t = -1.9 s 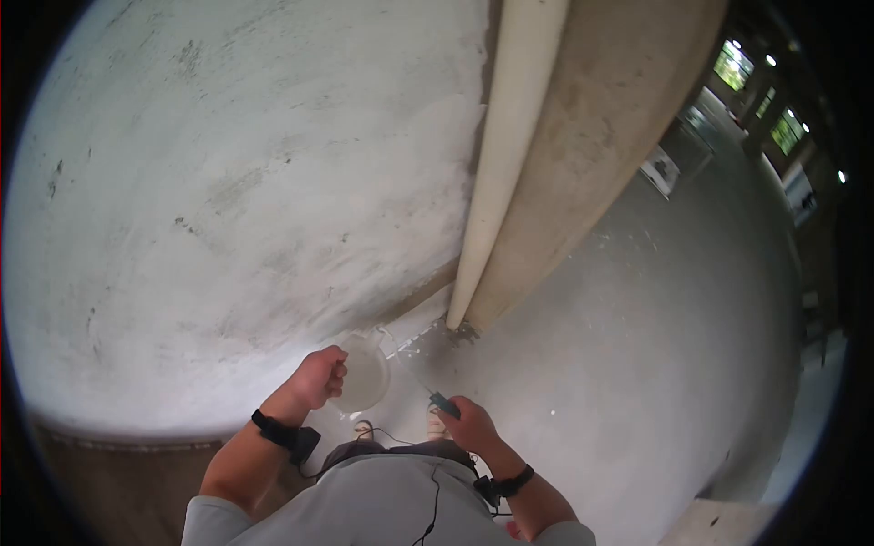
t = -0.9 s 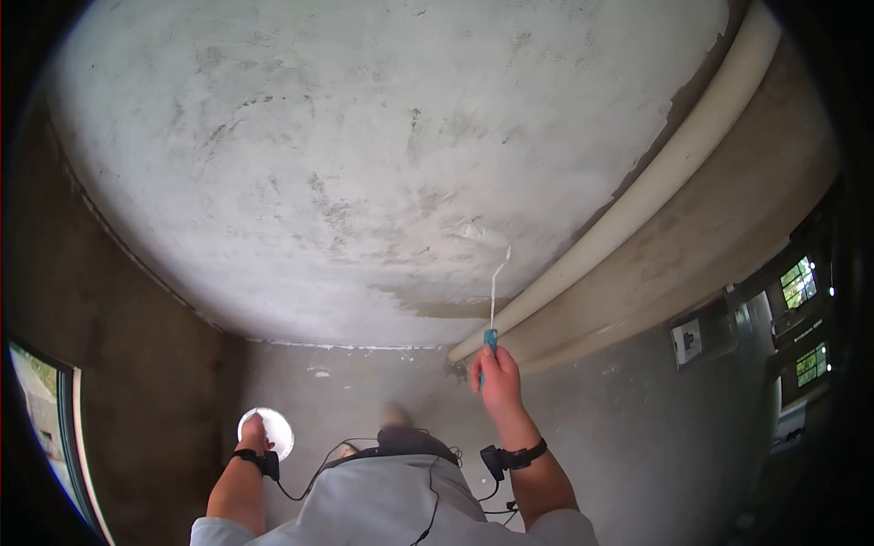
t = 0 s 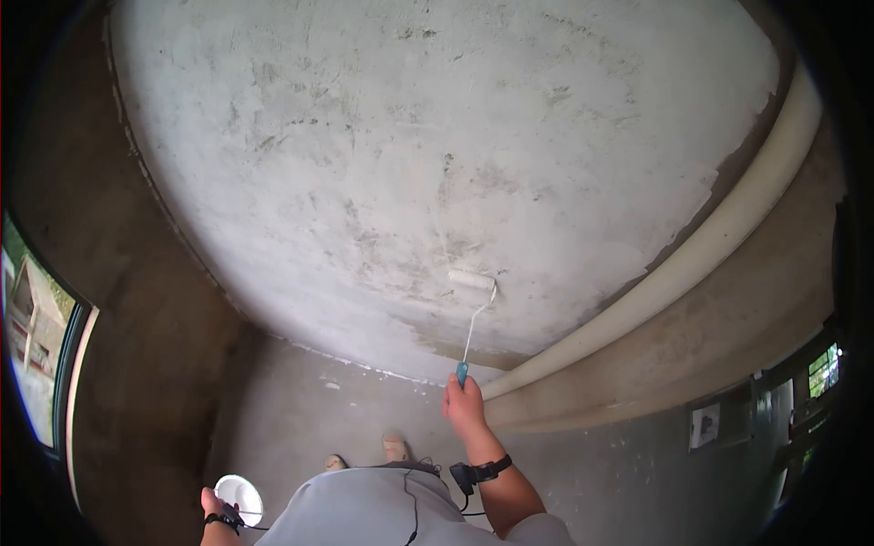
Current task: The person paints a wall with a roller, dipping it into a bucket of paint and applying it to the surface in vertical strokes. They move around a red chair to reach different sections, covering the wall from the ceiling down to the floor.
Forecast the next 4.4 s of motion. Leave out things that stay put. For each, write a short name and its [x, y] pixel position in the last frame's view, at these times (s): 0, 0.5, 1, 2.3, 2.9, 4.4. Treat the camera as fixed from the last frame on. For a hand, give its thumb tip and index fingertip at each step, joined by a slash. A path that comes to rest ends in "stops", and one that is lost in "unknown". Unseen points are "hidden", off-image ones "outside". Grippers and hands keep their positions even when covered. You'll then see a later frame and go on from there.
small paint roller with blue handle: [474, 319] [444, 344] [445, 339] [478, 333] [399, 308] [292, 274]
small white paint bucket: [239, 501] [235, 511] [246, 529] [261, 509] [270, 518] outside
left hand: [210, 488]/[220, 488] [205, 507]/[214, 511] [213, 523]/[222, 531] [229, 504]/[238, 508] [242, 518]/[251, 522] outside
right hand: [452, 376]/[450, 388] [429, 390]/[430, 397] [426, 387]/[430, 392] [480, 391]/[482, 395] [414, 368]/[419, 374] [320, 304]/[320, 317]

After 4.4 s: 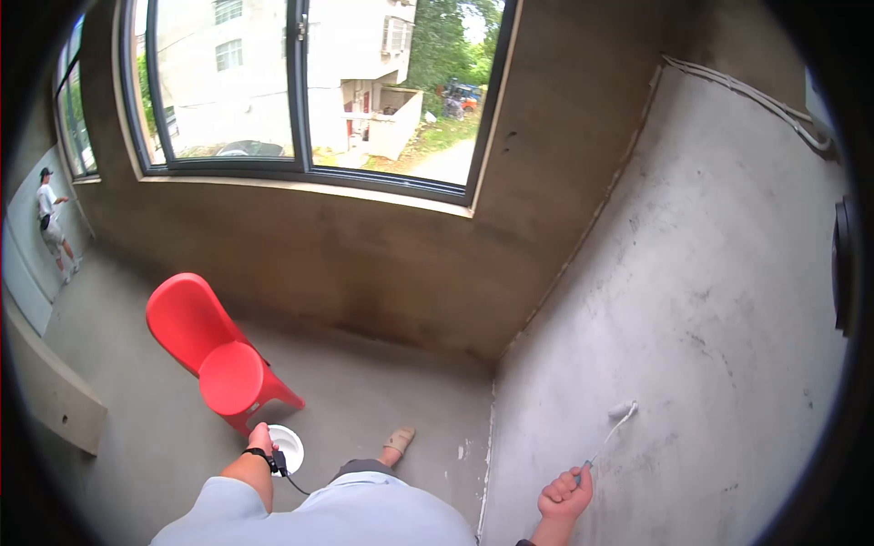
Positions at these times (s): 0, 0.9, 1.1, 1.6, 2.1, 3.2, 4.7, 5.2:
small paint roller with blue handle: [609, 433] outside outside [600, 459] [595, 410] [586, 414] [578, 485] [575, 420]
small white paint bucket: [283, 449] [375, 422] [378, 417] [325, 400] [305, 412] [313, 390] [372, 367] [354, 355]
left hand: [266, 428]/[269, 433] [369, 395]/[367, 403] [370, 391]/[367, 400] [317, 376]/[317, 385] [291, 383]/[292, 394] [301, 365]/[302, 373] [365, 344]/[362, 348] [348, 334]/[347, 339]
right hand: [588, 467]/[580, 474] outside outside [564, 493]/[558, 501] [568, 439]/[564, 447] [549, 439]/[545, 449] [536, 509]/[527, 515] [541, 446]/[536, 454]

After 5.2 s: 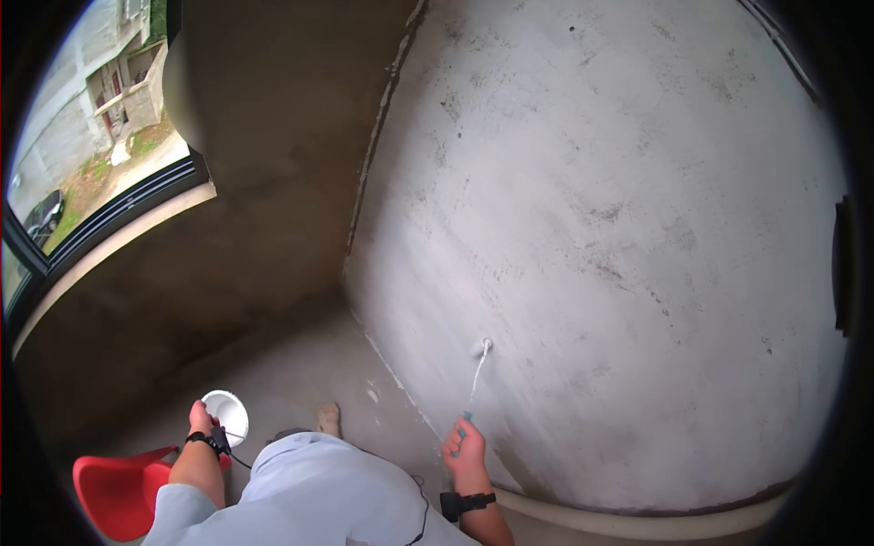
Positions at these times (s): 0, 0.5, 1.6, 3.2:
small paint roller with blue handle: [478, 373] [418, 296] [536, 450] [585, 499]
small white paint bucket: [224, 418] [203, 458] [257, 466] [348, 357]
left hand: [202, 403]/[206, 407] [180, 452]/[186, 453] [233, 451]/[235, 454] [358, 336]/[353, 354]
right hand: [461, 418]/[461, 429] [412, 334]/[414, 345] [525, 486]/[521, 494] [547, 508]/[533, 512]

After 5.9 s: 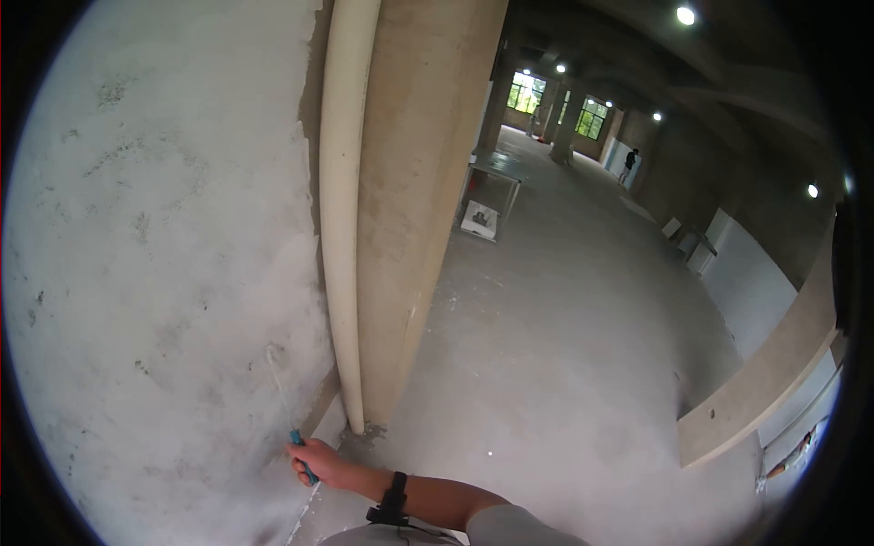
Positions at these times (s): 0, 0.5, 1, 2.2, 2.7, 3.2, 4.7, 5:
small paint roller with blue handle: hidden hidden hidden [285, 346] [299, 250] [308, 342] [309, 282] [302, 296]

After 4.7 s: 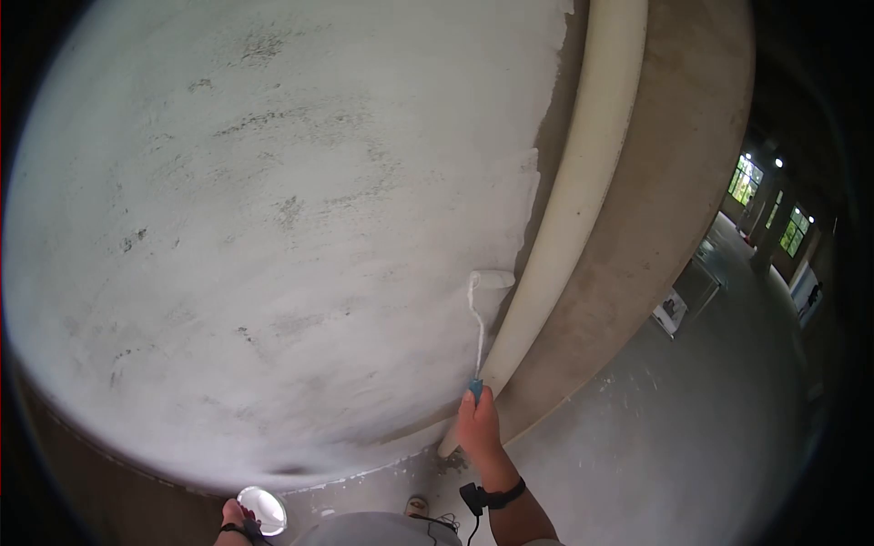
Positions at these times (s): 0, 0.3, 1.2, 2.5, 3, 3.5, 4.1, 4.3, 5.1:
small paint roller with blue handle: [481, 330] [465, 340] [355, 451] [310, 467] [307, 477] [308, 481] [309, 479] [312, 478] hidden
small white paint bucket: [262, 511] [260, 525] [235, 542] outside outside outside outside outside outside
left hand: [236, 505]/[239, 506] [234, 518]/[236, 518] [214, 534]/[215, 537] outside outside outside outside outside outside
right hand: [465, 396]/[469, 397] [445, 406]/[446, 411] [364, 497]/[372, 504] [322, 474]/[325, 474] [309, 480]/[310, 480] [330, 493]/[333, 497] [316, 488]/[319, 486] [317, 484]/[319, 481] [321, 479]/[322, 482]

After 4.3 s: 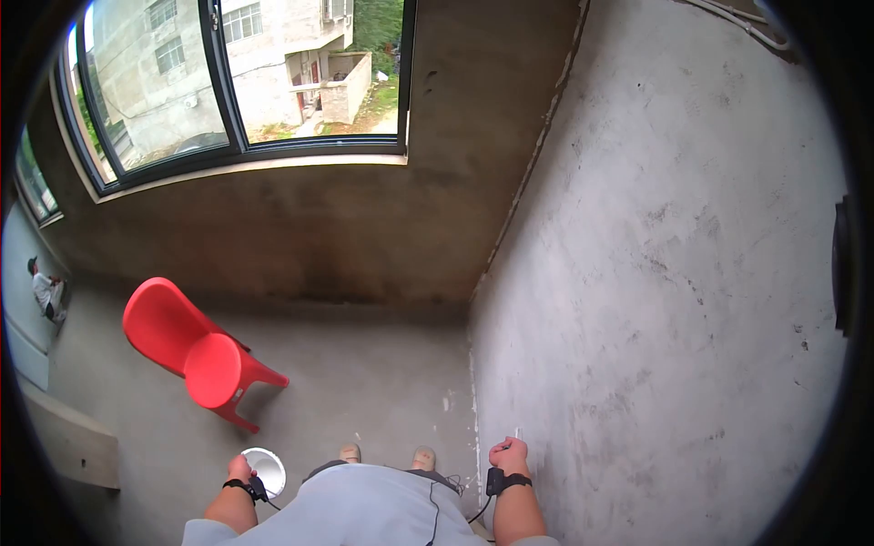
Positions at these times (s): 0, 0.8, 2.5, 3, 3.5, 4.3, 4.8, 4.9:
small paint roller with blue handle: [515, 435] hidden hidden hidden hidden [536, 486] stops
small white paint bucket: [264, 472] [288, 523] [263, 502] [268, 489] [266, 456] [292, 396] [318, 382] [317, 385]
left hand: [241, 456]/[246, 457] [257, 521]/[261, 520] [239, 494]/[243, 495] [240, 485]/[245, 487] [246, 443]/[249, 443] [290, 381]/[291, 382] [309, 365]/[308, 370] [306, 368]/[304, 372]

